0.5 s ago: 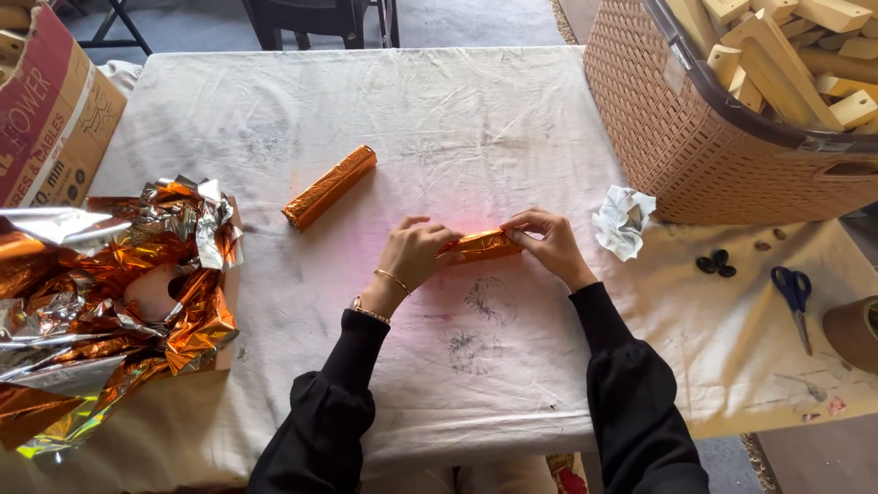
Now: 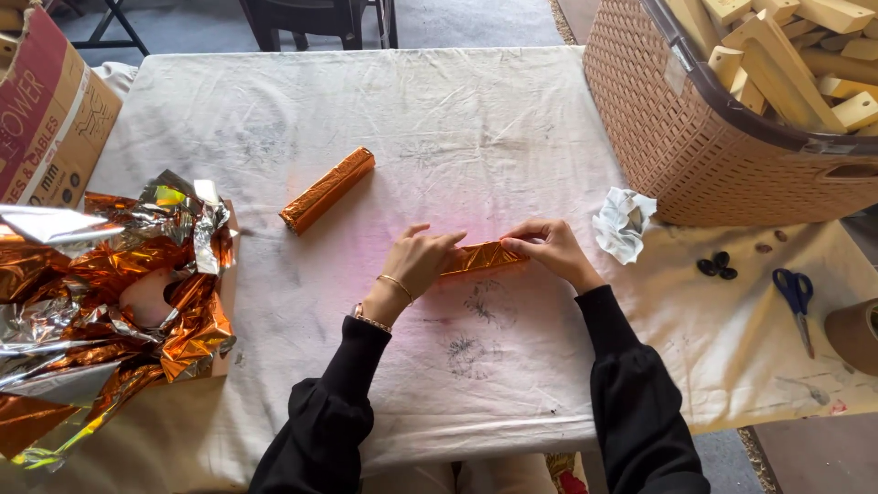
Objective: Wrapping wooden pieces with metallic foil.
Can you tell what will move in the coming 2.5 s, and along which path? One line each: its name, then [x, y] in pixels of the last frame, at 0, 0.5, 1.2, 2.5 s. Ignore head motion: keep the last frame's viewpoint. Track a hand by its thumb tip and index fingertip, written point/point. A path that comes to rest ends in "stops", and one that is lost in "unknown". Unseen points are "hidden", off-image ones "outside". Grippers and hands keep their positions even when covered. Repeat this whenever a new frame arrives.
copper foil-wrapped wooden block: [481, 257] [486, 238] [487, 235] [358, 196]
left hand: [463, 251]/[467, 237] [463, 251]/[466, 201] [461, 249]/[463, 214] [349, 220]/[333, 190]
right hand: [507, 243]/[503, 238] [534, 204]/[537, 221] [527, 218]/[529, 221] [550, 197]/[543, 195]

